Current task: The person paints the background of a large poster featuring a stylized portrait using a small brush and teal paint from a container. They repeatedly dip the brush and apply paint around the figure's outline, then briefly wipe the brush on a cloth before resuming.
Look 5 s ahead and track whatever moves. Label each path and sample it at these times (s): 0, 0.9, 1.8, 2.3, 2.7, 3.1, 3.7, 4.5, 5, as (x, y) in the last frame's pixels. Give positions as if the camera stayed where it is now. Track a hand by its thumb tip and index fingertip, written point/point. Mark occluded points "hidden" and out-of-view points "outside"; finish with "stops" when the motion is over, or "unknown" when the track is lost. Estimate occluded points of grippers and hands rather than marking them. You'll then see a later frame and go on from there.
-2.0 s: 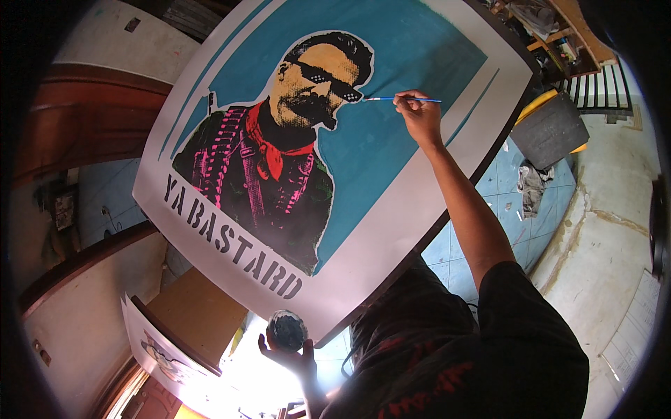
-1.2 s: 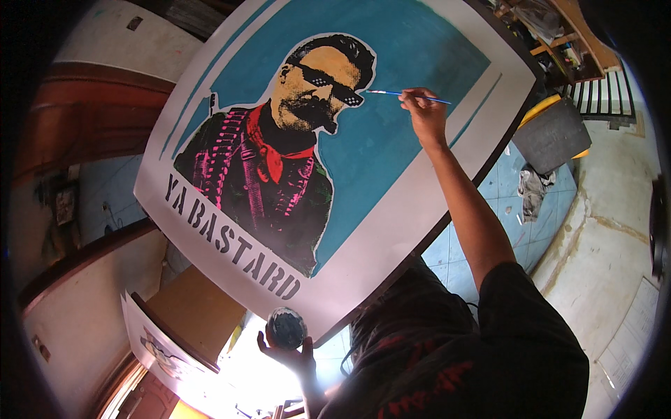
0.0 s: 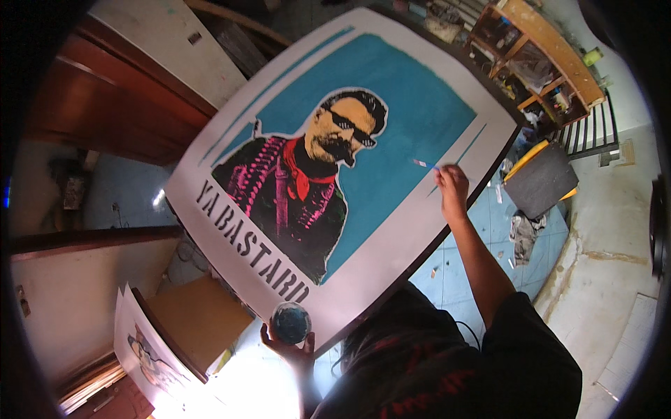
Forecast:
small blue paintbrush: (436, 169) (486, 180) (482, 184) (425, 126) (400, 123) stops
clear cup of teal paint: (290, 323) (318, 319) (390, 278) (384, 296) (414, 287) stops
left hand: (311, 330)/(262, 324) (340, 321)/(291, 326) (412, 285)/(359, 282) (406, 298)/(358, 308) (437, 288)/(389, 299) (443, 280)/(394, 298) (442, 286)/(393, 302) stops
right hand: (441, 168)/(441, 168) (497, 183)/(495, 184) (490, 181)/(487, 179) (426, 124)/(426, 124) (394, 126)/(396, 126) (392, 131)/(393, 132) stops

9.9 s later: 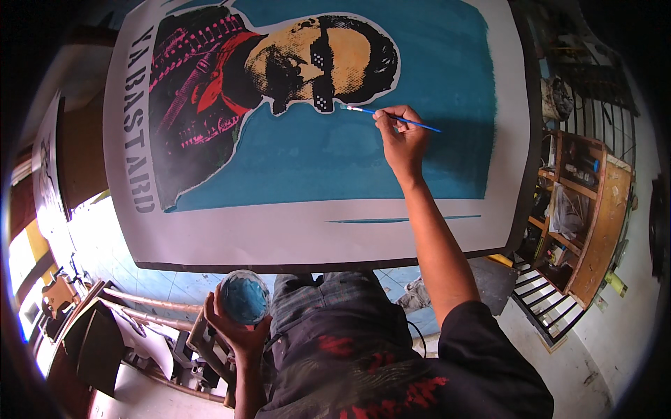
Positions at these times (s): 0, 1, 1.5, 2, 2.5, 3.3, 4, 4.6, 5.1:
small blue paintbrush: (391, 116) (407, 115) (436, 112) (399, 260) (312, 327) (403, 130) (401, 121) (401, 119) (416, 118)
clear cup of teal paint: (243, 296) (243, 293) (244, 290) (260, 225) (246, 266) (229, 272) (253, 256) (249, 256) (246, 254)
left hand: (270, 313)/(208, 294) (270, 309)/(208, 290) (273, 305)/(210, 284) (295, 254)/(206, 208) (280, 286)/(182, 246) (249, 290)/(199, 261) (273, 280)/(219, 246) (270, 279)/(216, 245) (268, 278)/(213, 243)
right hand: (376, 113)/(381, 115) (395, 110)/(398, 112) (424, 106)/(425, 109) (366, 251)/(373, 249) (270, 312)/(280, 309) (401, 125)/(400, 126) (391, 115)/(390, 117) (390, 112)/(389, 114) (405, 112)/(405, 114)

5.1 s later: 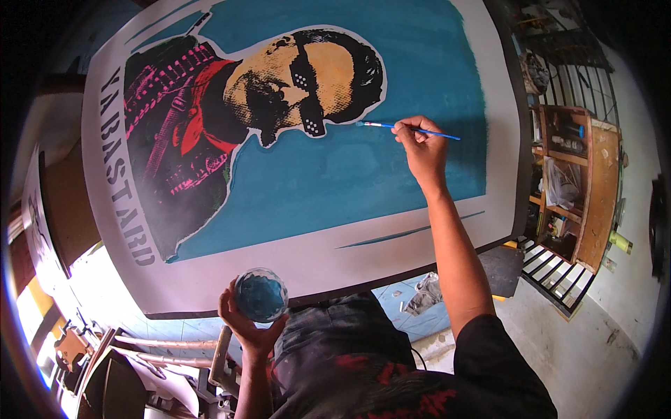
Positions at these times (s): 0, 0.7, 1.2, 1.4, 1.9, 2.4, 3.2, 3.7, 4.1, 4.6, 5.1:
small blue paintbrush: (409, 128) (425, 122) (417, 243) (393, 289) (386, 245) (352, 204) (389, 173) (376, 155) stops
clear cup of teal paint: (260, 295) (259, 295) (264, 273) (273, 262) (295, 225) (305, 190) (304, 190) stops
left hand: (286, 315)/(224, 291) (284, 314)/(224, 290) (289, 294)/(227, 255) (296, 283)/(238, 242) (309, 247)/(265, 204) (320, 211)/(276, 170) (321, 212)/(277, 170) (317, 215)/(272, 174) stops
right hand: (397, 124)/(397, 125) (410, 116)/(411, 117) (400, 238)/(403, 233) (374, 289)/(380, 283) (364, 236)/(364, 234) (328, 198)/(330, 196) (372, 160)/(373, 156) (358, 142)/(364, 142) stops

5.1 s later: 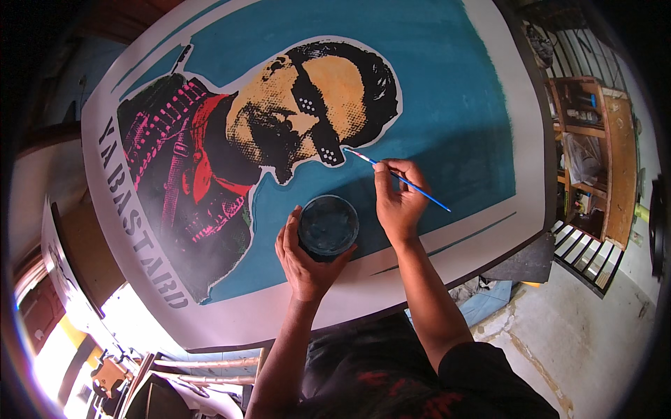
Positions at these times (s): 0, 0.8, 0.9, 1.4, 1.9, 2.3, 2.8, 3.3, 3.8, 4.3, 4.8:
small blue paintbrush: (397, 177) (397, 178) (396, 179) (410, 180) (406, 186) (422, 179) (439, 149) (434, 159) (427, 162) (440, 149) (427, 162)
right hand: (378, 166)/(381, 165) (377, 166)/(382, 166) (376, 167)/(381, 167) (389, 166)/(395, 167) (386, 173)/(392, 171) (400, 165)/(406, 163) (417, 140)/(420, 140) (411, 149)/(415, 149) (405, 155)/(408, 152) (418, 141)/(421, 139) (402, 156)/(406, 155)

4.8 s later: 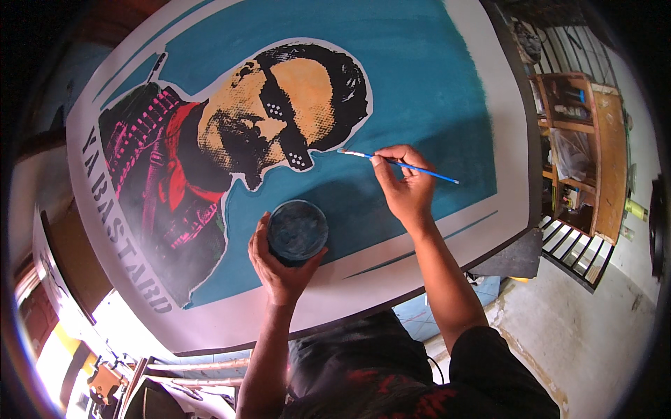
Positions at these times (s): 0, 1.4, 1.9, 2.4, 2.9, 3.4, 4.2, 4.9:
small blue paintbrush: (399, 163) (368, 171) (371, 172) (367, 170) (371, 172) (389, 171) (379, 170) (397, 164)
right hand: (373, 158)/(377, 157) (341, 165)/(349, 162) (342, 163)/(351, 161) (340, 162)/(346, 159) (343, 165)/(352, 163) (367, 162)/(370, 159) (353, 163)/(360, 162) (374, 155)/(378, 153)

